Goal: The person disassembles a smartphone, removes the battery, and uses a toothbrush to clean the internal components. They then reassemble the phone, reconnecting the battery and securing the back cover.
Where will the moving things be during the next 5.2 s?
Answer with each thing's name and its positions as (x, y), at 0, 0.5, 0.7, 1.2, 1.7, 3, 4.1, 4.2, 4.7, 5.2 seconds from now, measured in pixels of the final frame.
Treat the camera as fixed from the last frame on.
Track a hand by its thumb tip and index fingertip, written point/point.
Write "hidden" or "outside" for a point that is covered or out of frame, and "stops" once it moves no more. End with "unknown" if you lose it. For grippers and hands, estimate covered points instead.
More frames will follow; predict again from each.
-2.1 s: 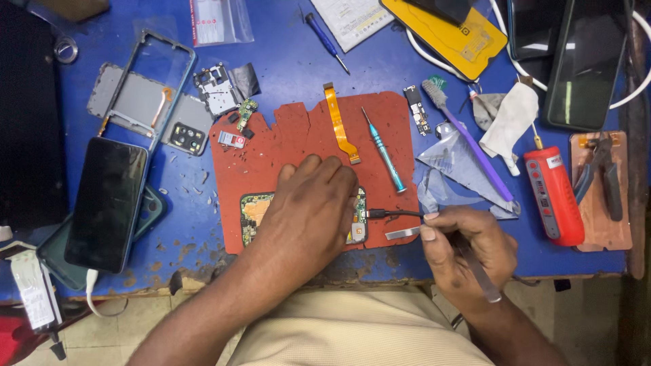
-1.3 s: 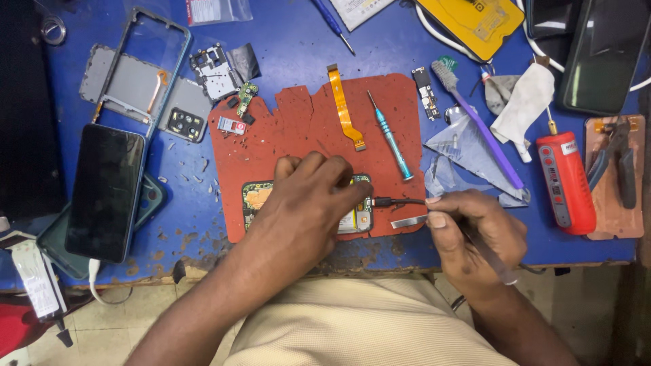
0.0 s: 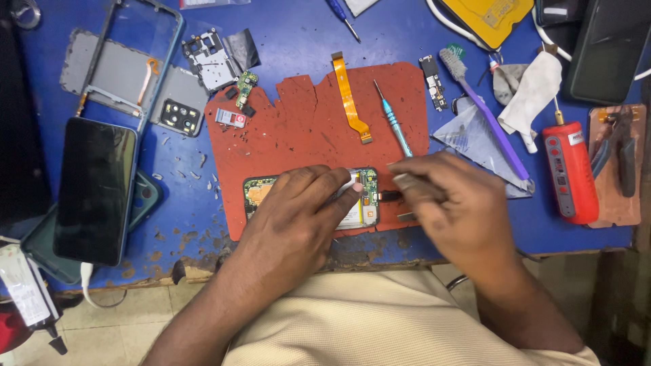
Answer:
metal tweezers: (422, 190) (398, 222) (399, 219) (541, 212) (421, 250) (412, 249) (508, 269) (512, 241) (399, 197) (459, 193)
black USB cable: (393, 195) (383, 193) (383, 194) (410, 189) stops
small green charging circuit board: (370, 186) (370, 186) (370, 186) (370, 186) (370, 186) (374, 186) (386, 185) (386, 185) (385, 182) (430, 190)
left hand: (330, 220)/(356, 186) (343, 225)/(355, 184) (341, 225)/(355, 184) (344, 224)/(354, 185) (344, 224)/(356, 181) (341, 229)/(357, 186) (345, 229)/(359, 188) stops
right hand: (410, 184)/(398, 166) (386, 204)/(386, 187) (389, 205)/(390, 188) (480, 194)/(451, 194) (395, 236)/(388, 220) (389, 227)/(388, 215) (458, 211)/(455, 201) (470, 192)/(454, 185) (403, 210)/(393, 167) (417, 196)/(430, 187)

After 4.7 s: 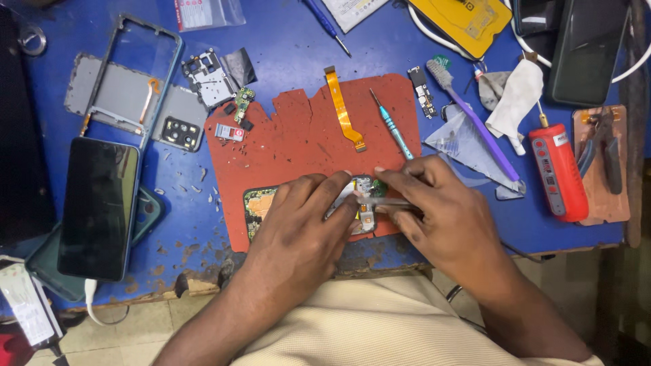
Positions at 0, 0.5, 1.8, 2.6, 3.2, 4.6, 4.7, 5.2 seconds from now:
metal tweezers: (392, 203) (449, 198) (428, 200) (517, 185) (441, 235) (431, 238) (433, 238) (445, 210)
small green charging circuit board: (377, 189) (420, 196) (397, 180) stops
left hand: (339, 233)/(353, 198) (341, 232)/(356, 204) (338, 227)/(350, 204) (337, 228)/(346, 210) (339, 226)/(350, 208) (337, 236)/(359, 201) stops
right hand: (396, 215)/(385, 174) (409, 201)/(420, 192) (411, 202)/(410, 184) (462, 188)/(444, 197) (403, 219)/(400, 213) (395, 226)/(395, 220) (397, 227)/(397, 219) (408, 208)/(406, 201)

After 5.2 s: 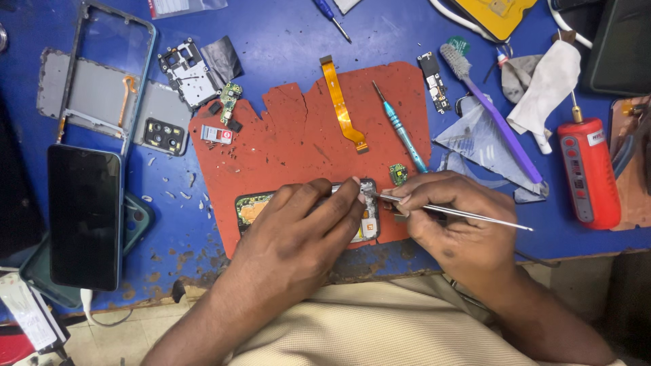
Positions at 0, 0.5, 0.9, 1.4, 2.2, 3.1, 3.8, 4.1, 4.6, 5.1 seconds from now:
metal tweezers: (454, 212) (450, 207) (449, 209) (449, 206) (453, 227) (453, 229) (448, 226) (472, 219) (427, 211) (432, 207)
small green charging circuit board: (399, 175) (399, 175) (399, 175) (399, 175) (399, 175) (399, 175) (399, 175) (399, 175) (399, 175) (414, 181)
right hand: (412, 208)/(410, 201) (410, 207)/(406, 199) (409, 209)/(405, 200) (406, 207)/(404, 198) (409, 221)/(414, 216) (408, 218)/(415, 214) (407, 218)/(409, 214) (421, 212)/(424, 208) (429, 203)/(409, 168) (415, 190)/(416, 168)

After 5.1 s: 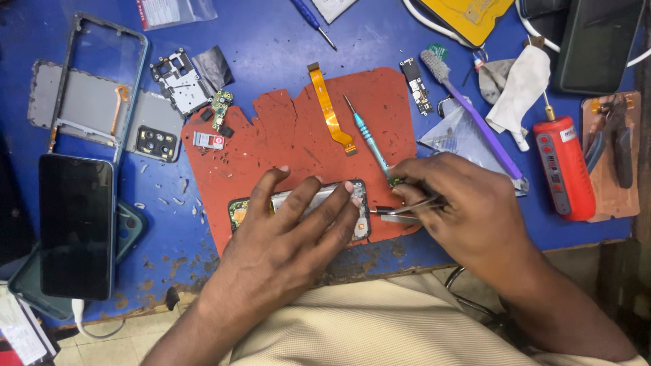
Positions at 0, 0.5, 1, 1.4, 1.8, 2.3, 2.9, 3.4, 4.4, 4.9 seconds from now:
metal tweezers: (415, 206) (465, 193) (440, 209) (449, 196) (435, 206) (396, 205) (394, 203) (387, 209) (383, 224) (380, 230)
black USB cable: (384, 210) (384, 210) (382, 211) (409, 196) (432, 184) stops
small green charging circuit board: (398, 182) (409, 182) (396, 204) (412, 184) (397, 197) (366, 198) (364, 198) (360, 202) stops
teal precision screwdriver: (370, 141) (370, 141) (370, 141) (383, 133) (440, 87) stops
left hand: (328, 240)/(351, 206) (342, 237)/(357, 202) (342, 238)/(354, 207) (332, 240)/(356, 207) (329, 255)/(346, 213) (335, 244)/(344, 218) (334, 242)/(339, 217) (332, 240)/(338, 218) (335, 248)/(347, 212) (332, 251)/(344, 212)
right hand: (398, 191)/(398, 169) (413, 193)/(414, 160) (403, 217)/(397, 187) (417, 194)/(414, 165) (402, 209)/(399, 176) (381, 208)/(364, 180) (380, 207)/(363, 177) (384, 212)/(358, 182) (379, 230)/(361, 185) (373, 231)/(362, 192)

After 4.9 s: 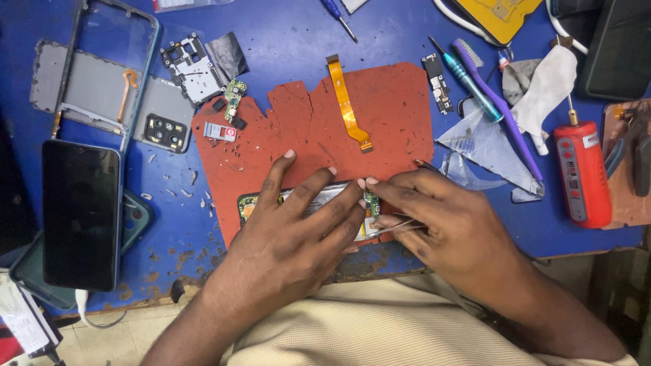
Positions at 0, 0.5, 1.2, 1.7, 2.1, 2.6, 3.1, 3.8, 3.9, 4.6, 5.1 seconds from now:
metal tweezers: (393, 228) (488, 216) (451, 238) (456, 237) (453, 236) (450, 235) (452, 236) (450, 236) (451, 236) (464, 223) (458, 224)
left hand: (342, 247)/(357, 208) (341, 245)/(346, 223) (342, 250)/(348, 227) (343, 252)/(348, 229) (342, 251)/(345, 230) (342, 251)/(352, 223) (341, 250)/(348, 227) (342, 249)/(361, 214) stops
right hand: (385, 228)/(376, 188) (477, 219)/(453, 219) (398, 222)/(408, 210) (399, 222)/(409, 210) (399, 222)/(409, 210) (398, 222)/(406, 211) (397, 221)/(405, 211) (396, 221)/(407, 210) (396, 221)/(407, 210) (408, 213)/(416, 205) (403, 215)/(413, 209)

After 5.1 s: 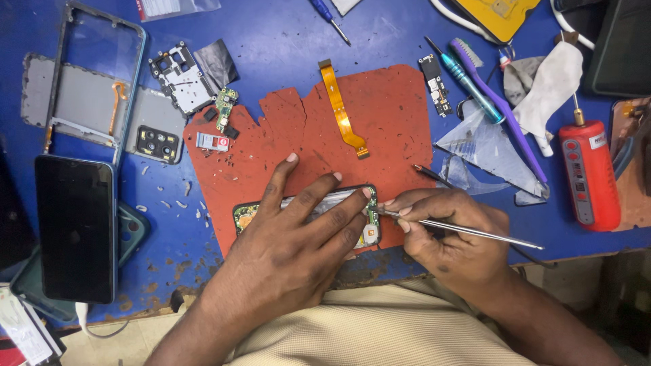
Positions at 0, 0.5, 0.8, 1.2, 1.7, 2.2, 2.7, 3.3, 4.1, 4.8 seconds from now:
metal tweezers: (459, 229) (460, 228) (460, 229) (459, 230) (460, 231) (460, 236) (452, 235) (371, 279) (367, 275) (367, 262)
left hand: (341, 255)/(359, 220) (341, 256)/(361, 219) (343, 255)/(361, 219) (344, 256)/(362, 219) (338, 257)/(360, 219) (340, 253)/(360, 218) (340, 254)/(362, 215) (349, 252)/(365, 210) (351, 251)/(365, 207) (349, 257)/(368, 215)
right hand: (402, 219)/(412, 213) (403, 219)/(412, 212) (403, 219)/(412, 212) (403, 218)/(412, 213) (403, 220)/(411, 215) (402, 224)/(412, 218) (439, 219)/(421, 215) (374, 231)/(383, 220) (374, 230)/(378, 222) (380, 239)/(383, 216)

